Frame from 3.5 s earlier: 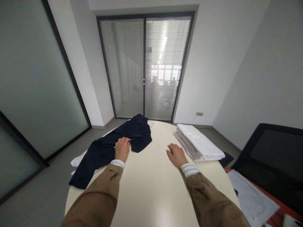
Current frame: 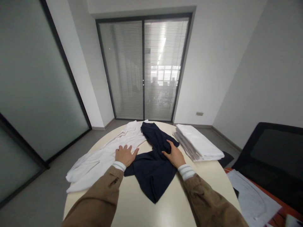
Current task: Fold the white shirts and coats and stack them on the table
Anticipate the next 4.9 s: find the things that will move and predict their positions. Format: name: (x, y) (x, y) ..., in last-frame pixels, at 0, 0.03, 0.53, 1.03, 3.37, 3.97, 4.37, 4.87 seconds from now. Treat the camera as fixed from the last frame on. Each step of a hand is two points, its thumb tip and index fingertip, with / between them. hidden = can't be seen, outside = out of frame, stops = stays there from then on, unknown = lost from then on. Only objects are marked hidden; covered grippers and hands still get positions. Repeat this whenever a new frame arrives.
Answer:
navy short-sleeved shirt: (156, 160) (156, 160) (155, 165) (153, 171) (154, 175) stops
left hand: (137, 149)/(132, 147) (137, 149)/(132, 147) (133, 146)/(128, 144) (152, 160)/(152, 151) unknown
right hand: (164, 152)/(167, 141) (164, 152)/(166, 141) (167, 158)/(161, 151) (161, 162)/(155, 156) (161, 162)/(165, 159) (169, 148)/(170, 148) (173, 151)/(170, 145) (167, 152)/(164, 145)

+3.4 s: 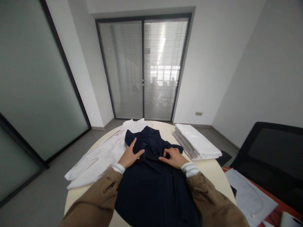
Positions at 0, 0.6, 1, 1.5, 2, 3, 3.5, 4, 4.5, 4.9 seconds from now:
navy short-sleeved shirt: (152, 173) (153, 175) (152, 175) (152, 174) (153, 173) (152, 170) (149, 166) (151, 172) (151, 176) (152, 176)
right hand: (160, 160)/(164, 158) (168, 147)/(168, 146) (172, 149)/(169, 143) (166, 151)/(163, 144) (156, 147)/(164, 146) (145, 144)/(147, 141) (144, 143)/(147, 137) (151, 154)/(156, 143) (168, 175)/(164, 150) (185, 178)/(169, 157)

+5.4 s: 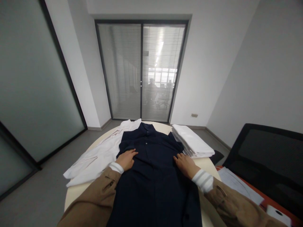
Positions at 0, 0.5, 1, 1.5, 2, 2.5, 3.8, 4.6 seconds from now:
navy short-sleeved shirt: (151, 173) (151, 172) (151, 172) (150, 172) (151, 171) (151, 171) (149, 170) (153, 166)
left hand: (131, 160)/(138, 153) (132, 157)/(137, 151) (118, 143)/(117, 140) (111, 136)/(112, 134) (121, 137)/(118, 128) (128, 147)/(128, 143) (122, 147)/(122, 140) (127, 148)/(133, 137)
right hand: (179, 162)/(173, 159) (166, 193)/(157, 158) (150, 175)/(148, 153) (143, 210)/(126, 185) (121, 223)/(108, 188) (131, 188)/(127, 174) (134, 162)/(132, 150) (134, 154)/(134, 143)

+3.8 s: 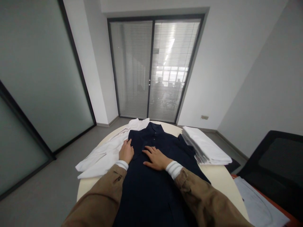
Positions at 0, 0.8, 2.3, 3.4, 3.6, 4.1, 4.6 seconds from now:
navy short-sleeved shirt: (159, 173) (163, 170) (159, 169) (165, 173) stops
left hand: (131, 146)/(132, 139) (136, 149)/(142, 138) (141, 147)/(140, 141) (162, 178)/(157, 161) (168, 188)/(163, 177) (147, 159)/(147, 155) (144, 152)/(147, 145)
right hand: (143, 164)/(142, 151) (143, 156)/(143, 144) (138, 137)/(140, 137) (150, 151)/(153, 138) (154, 156)/(154, 139) (154, 165)/(152, 149) unknown

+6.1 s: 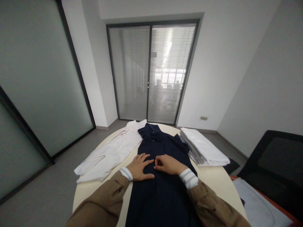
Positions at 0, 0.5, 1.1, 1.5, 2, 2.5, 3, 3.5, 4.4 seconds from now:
left hand: (154, 179)/(154, 161) (149, 166)/(147, 165) (151, 164)/(150, 163) (152, 176)/(156, 160) (151, 166)/(153, 163) (149, 159)/(149, 159) (141, 145)/(142, 146) (136, 145)/(139, 142) unknown
right hand: (155, 169)/(157, 167) (152, 178)/(155, 172) (152, 171)/(156, 176) (155, 186)/(158, 176) (163, 201)/(161, 186) (156, 182)/(156, 166) (157, 190)/(156, 178) (157, 197)/(157, 183) (182, 151)/(182, 150)

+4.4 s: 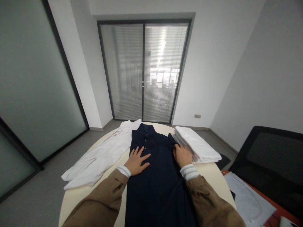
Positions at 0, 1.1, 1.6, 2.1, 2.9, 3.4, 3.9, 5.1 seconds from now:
navy short-sleeved shirt: (155, 173) (154, 174) (154, 174) (154, 174) (154, 174) (154, 173) (153, 172) (146, 172)
right hand: (175, 149)/(176, 149) (168, 158)/(162, 150) (174, 155)/(160, 147) (171, 158)/(156, 147) (165, 157)/(157, 151) (167, 146)/(168, 140) (168, 145)/(168, 138) (147, 148)/(145, 135)

